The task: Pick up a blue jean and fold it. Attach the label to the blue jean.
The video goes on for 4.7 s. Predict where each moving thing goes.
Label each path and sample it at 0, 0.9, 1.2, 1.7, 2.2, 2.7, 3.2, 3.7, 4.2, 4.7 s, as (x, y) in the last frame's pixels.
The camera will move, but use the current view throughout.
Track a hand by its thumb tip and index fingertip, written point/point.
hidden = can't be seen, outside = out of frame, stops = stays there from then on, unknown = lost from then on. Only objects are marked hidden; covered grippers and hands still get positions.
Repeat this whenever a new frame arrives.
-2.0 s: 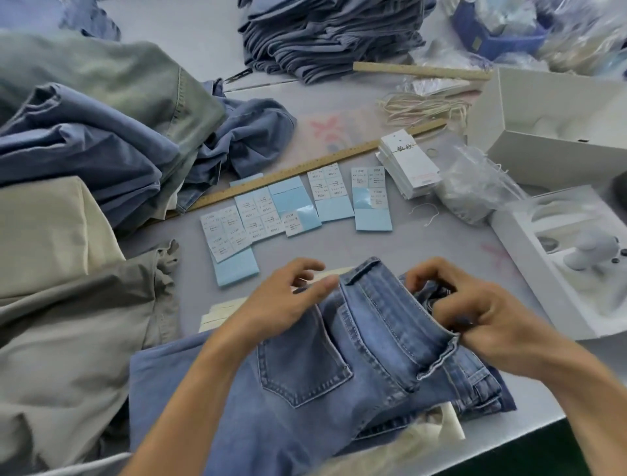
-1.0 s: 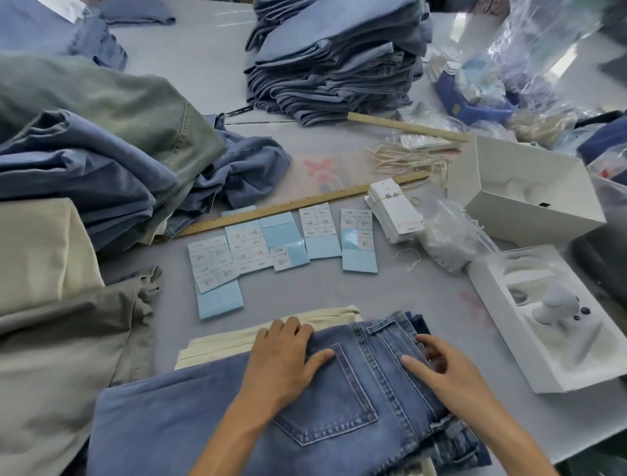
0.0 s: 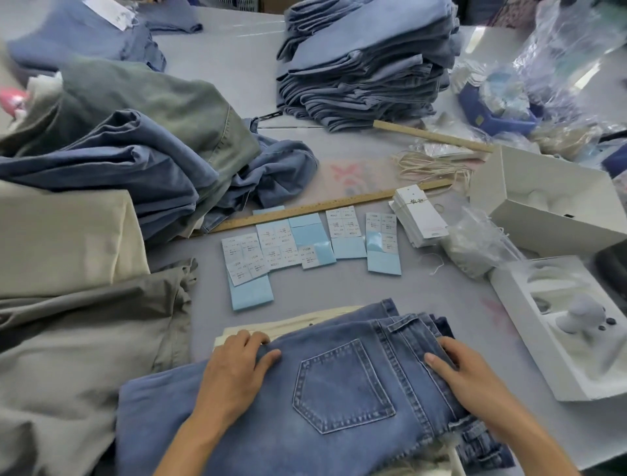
blue jeans: (289, 402) (321, 339) (325, 318) stops
left hand: (278, 350)/(270, 347) (349, 321)/(348, 324) (308, 255)/(302, 246) (319, 259)/(304, 247) (316, 256)/(311, 257) (311, 260)/(312, 264) (315, 257)/(312, 263) stops
right hand: (425, 355)/(423, 359) (386, 352)/(365, 365) unknown

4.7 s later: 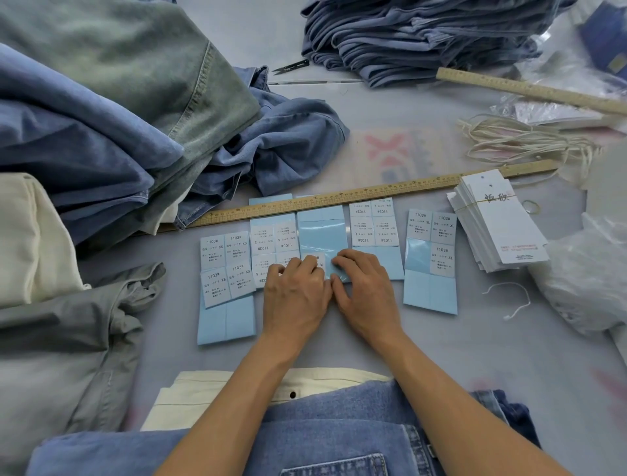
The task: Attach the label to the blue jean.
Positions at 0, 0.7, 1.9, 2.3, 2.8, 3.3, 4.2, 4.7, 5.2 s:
small white sticker label: (317, 262) (317, 262) (317, 261) (317, 261) (278, 251) (326, 281) (359, 273) (309, 267) (277, 450)
white paper hang tag: (505, 216) (505, 216) (505, 216) (505, 216) (505, 216) (505, 216) (507, 220) (383, 411) outside
left hand: (324, 276)/(316, 283) (324, 272)/(316, 278) (324, 275)/(317, 282) (320, 270)/(317, 276) (272, 262)/(274, 266) (314, 300)/(315, 305) (344, 289)/(344, 295) (298, 285)/(299, 293) (270, 444)/(256, 465)
right hand: (337, 279)/(339, 261) (338, 280)/(338, 262) (339, 280)/(339, 263) (340, 279)/(338, 262) (342, 275)/(334, 263) (446, 235)/(455, 201) (535, 235)/(530, 237) (413, 467)/(399, 453) outside

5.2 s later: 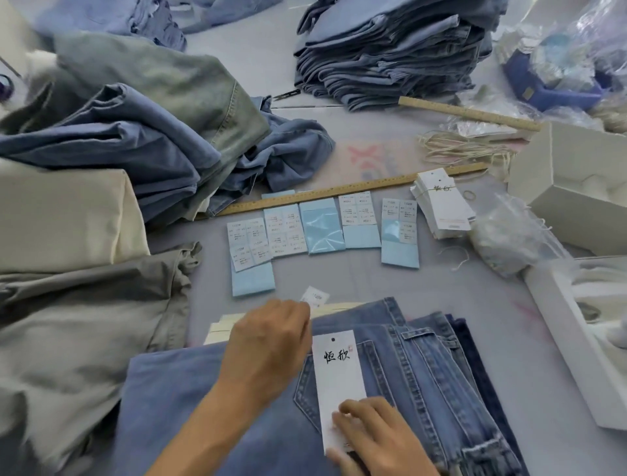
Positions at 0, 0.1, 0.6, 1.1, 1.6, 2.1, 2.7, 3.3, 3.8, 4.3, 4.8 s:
small white sticker label: (315, 298) (323, 340) (339, 382) (338, 383) (337, 382) (342, 368) (337, 360) (338, 364) (338, 375) stops
white paper hang tag: (340, 388) (340, 394) (337, 384) (337, 387) (336, 381) (343, 363) (336, 363) (338, 372) (339, 384) stops
white tag string: (457, 254) (457, 254) (457, 254) (457, 254) (457, 254) hidden hidden (362, 338) (362, 354) stops
left hand: (302, 325)/(297, 329) (306, 375)/(305, 377) (354, 455)/(345, 430) (365, 458)/(341, 434) (369, 445)/(364, 440) (352, 332)/(348, 327) (323, 336)/(327, 308) (317, 326)/(319, 319) (318, 335)/(320, 332) stops
right hand: (333, 427)/(339, 419) (357, 414)/(355, 408) (359, 428)/(357, 419) (377, 407)/(361, 387) (365, 393)/(342, 363) (468, 256)/(458, 252) (453, 262)/(450, 258) (342, 335)/(342, 338) (348, 345)/(347, 349) stops

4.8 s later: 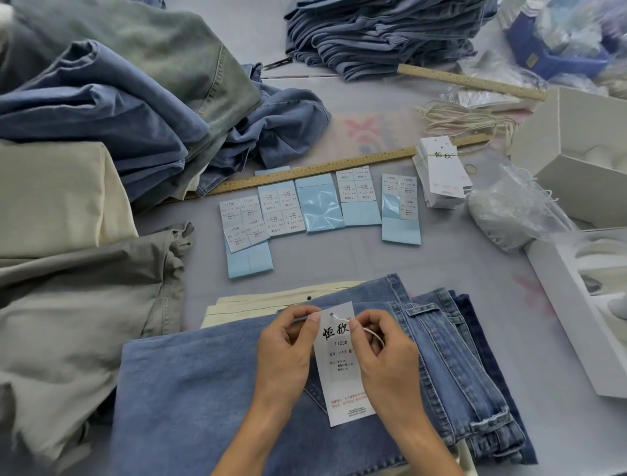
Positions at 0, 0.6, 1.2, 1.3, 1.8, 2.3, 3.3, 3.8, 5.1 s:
small white sticker label: (341, 357) (343, 361) (340, 375) (340, 377) (355, 363) (432, 380) (446, 383) (441, 382) (439, 369)
white paper hang tag: (343, 365) (344, 372) (343, 388) (343, 388) (355, 373) (431, 392) (447, 395) (445, 393) (440, 376)
white tag string: (366, 330) (363, 335) (364, 345) (365, 345) (366, 307) (437, 304) (430, 317) (432, 314) (424, 314)
left hand: (316, 314)/(323, 313) (309, 312)/(327, 318) (334, 321)/(343, 318) (339, 326)/(343, 324) (352, 304)/(353, 307) (416, 289)/(424, 294) (407, 303)/(427, 307) (415, 309)/(419, 310) (411, 301)/(410, 305)
right hand: (351, 322)/(350, 328) (346, 325)/(346, 331) (342, 335)/(339, 336) (343, 335)/(341, 338) (358, 308)/(355, 298) (418, 304)/(414, 307) (422, 316)/(417, 314) (422, 311)/(421, 311) (450, 358)/(453, 357)

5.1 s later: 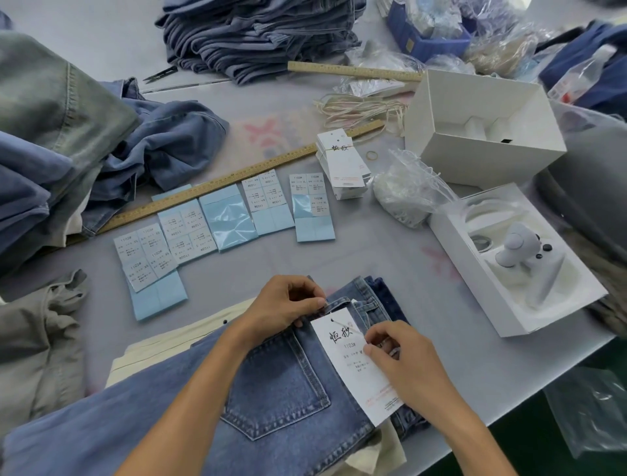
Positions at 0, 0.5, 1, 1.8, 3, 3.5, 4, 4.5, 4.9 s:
white paper hang tag: (359, 366) (357, 374) (364, 375) (359, 378) (362, 372) (359, 376) stops
white tag string: (328, 314) (325, 314) (343, 308) (333, 320) (336, 306) (332, 306) (332, 307) (329, 309) (326, 311)
left hand: (324, 300)/(323, 304) (322, 296)/(325, 296) (323, 296)/(329, 296) (324, 313)/(330, 309) (328, 304)/(331, 304) (324, 308)/(326, 303) (323, 306)/(327, 302) stops
right hand: (366, 346)/(366, 345) (363, 339)/(357, 334) (360, 329)/(355, 328) (339, 300)/(339, 296) (343, 299)/(342, 291) (339, 304)/(338, 297) (338, 306)/(330, 292) (338, 309)/(329, 301) (332, 313)/(331, 303)

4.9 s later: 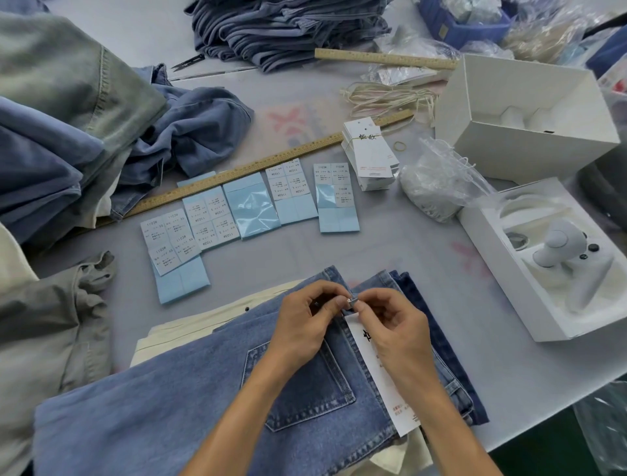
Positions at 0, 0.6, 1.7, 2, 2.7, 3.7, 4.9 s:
white paper hang tag: (383, 375) (383, 377) (384, 381) (385, 382) (388, 371) (377, 363) hidden
white tag string: (351, 303) (349, 307) (348, 312) (350, 311) (367, 302) (343, 302) hidden
left hand: (342, 297)/(350, 295) (343, 297)/(346, 309) (345, 307)/(341, 318) (351, 311)/(345, 314) (363, 307)/(362, 301) (312, 311)/(319, 284) unknown
right hand: (358, 305)/(357, 294) (351, 311)/(358, 294) (347, 318)/(350, 307) (347, 314)/(353, 307) (368, 299)/(373, 296) (416, 300)/(419, 277) unknown

